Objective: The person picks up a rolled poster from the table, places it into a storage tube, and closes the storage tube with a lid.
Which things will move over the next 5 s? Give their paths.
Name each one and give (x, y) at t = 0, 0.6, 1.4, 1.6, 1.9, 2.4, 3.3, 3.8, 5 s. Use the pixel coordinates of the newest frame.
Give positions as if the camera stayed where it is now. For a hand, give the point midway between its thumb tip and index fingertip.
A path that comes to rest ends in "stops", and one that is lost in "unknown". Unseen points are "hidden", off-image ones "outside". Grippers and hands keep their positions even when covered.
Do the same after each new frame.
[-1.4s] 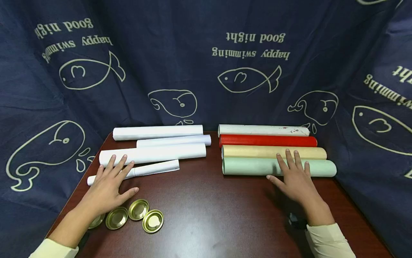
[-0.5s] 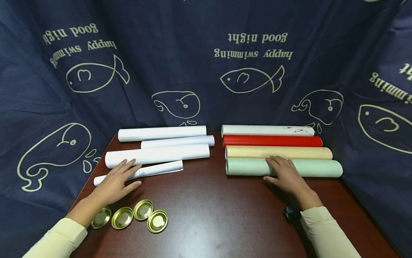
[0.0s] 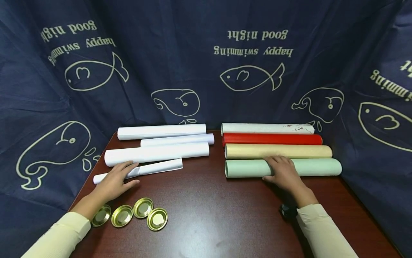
thin white rolled poster with band: (138, 171) (140, 173) (143, 173) (148, 176) (155, 186) (168, 187) (196, 196) (193, 194) hidden
mint green storage tube: (283, 168) (281, 176) (280, 182) (278, 183) (276, 186) (271, 189) (266, 192) (267, 194) (264, 192)
left hand: (141, 173) (143, 172) (146, 174) (149, 178) (156, 187) (172, 189) (203, 199) (171, 194) (193, 193)
right hand: (268, 168) (266, 179) (263, 183) (262, 183) (261, 186) (256, 191) (250, 194) (249, 193) (246, 192)

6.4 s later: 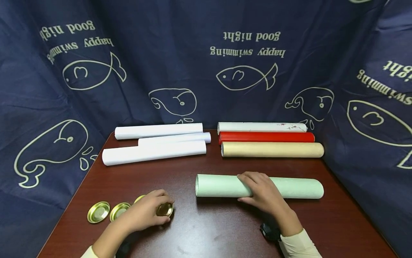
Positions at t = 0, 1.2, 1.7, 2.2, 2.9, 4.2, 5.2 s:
mint green storage tube: (259, 187) (260, 190) (258, 187) (268, 170) (277, 162) stops
gold metal lid: (165, 211) (196, 188) (195, 186) (210, 170) (223, 163) stops
left hand: (175, 212) (202, 187) (201, 183) (189, 170) (148, 155) (146, 150) (148, 161)
right hand: (242, 189) (244, 192) (240, 189) (251, 172) (260, 163) (262, 147) (257, 146)

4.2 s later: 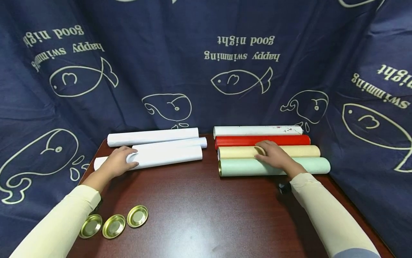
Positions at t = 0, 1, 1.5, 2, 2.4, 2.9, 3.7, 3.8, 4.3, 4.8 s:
wide white rolled poster: (149, 158) (150, 166) (151, 172) (151, 174) (150, 175) (151, 174) (140, 176) (140, 176) (144, 177) (146, 178)
cream yellow storage tube: (269, 152) (268, 151) (268, 151) (268, 151) (268, 149) (268, 146) (287, 157) (288, 161) (284, 170) (276, 175)
left hand: (140, 158) (143, 169) (145, 175) (144, 176) (147, 176) (147, 178) (134, 180) (133, 180) (135, 180) (136, 183)
right hand: (259, 151) (254, 151) (253, 151) (253, 152) (254, 150) (253, 143) (264, 154) (265, 157) (263, 166) (258, 174)

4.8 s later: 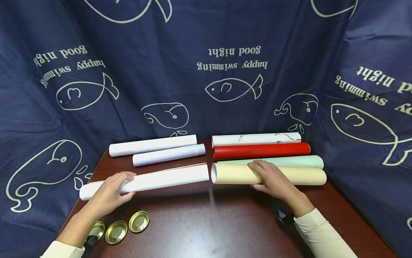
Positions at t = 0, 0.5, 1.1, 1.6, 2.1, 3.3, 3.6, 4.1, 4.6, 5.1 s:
wide white rolled poster: (145, 182) (148, 187) (159, 188) (176, 191) (195, 186) (202, 186) stops
cream yellow storage tube: (269, 175) (267, 177) (267, 179) (265, 181) stops
left hand: (136, 188) (142, 191) (153, 193) (170, 194) (191, 190) (204, 190) (176, 187) (166, 187) (176, 187) (189, 185)
right hand: (254, 175) (252, 179) (251, 182) (249, 185) stops

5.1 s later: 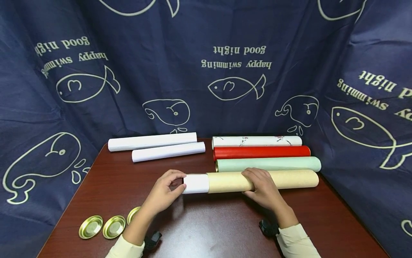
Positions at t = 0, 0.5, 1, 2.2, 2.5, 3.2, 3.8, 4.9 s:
gold metal lid: (135, 216) (135, 216) (135, 216) (135, 216) (135, 216) (139, 217) (163, 200) (202, 184)
left hand: (190, 183) (201, 183) (207, 182) (178, 190) (161, 200) (149, 218) (172, 201) (207, 184)

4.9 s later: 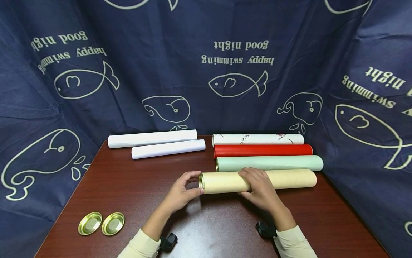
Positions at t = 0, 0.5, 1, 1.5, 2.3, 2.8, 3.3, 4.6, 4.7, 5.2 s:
short bluish-white rolled poster: (169, 149) (169, 149) (169, 149) (169, 149) (168, 148) (167, 151) (166, 155) (149, 164) stops
cream yellow storage tube: (258, 181) (259, 181) (270, 179) (271, 172) (269, 166) stops
red storage tube: (263, 150) (263, 150) (263, 150) (263, 150) (263, 150) (263, 150) (255, 138) (244, 138) stops
gold metal lid: (202, 183) (203, 184) (214, 181) (217, 176) (217, 170) stops
left hand: (206, 183) (208, 183) (190, 179) (171, 166) (161, 146) (160, 151) (160, 152) (146, 165) stops
right hand: (243, 184) (243, 185) (252, 182) (254, 176) (254, 167) (247, 148) (246, 139) (233, 141) (232, 141) (229, 144)

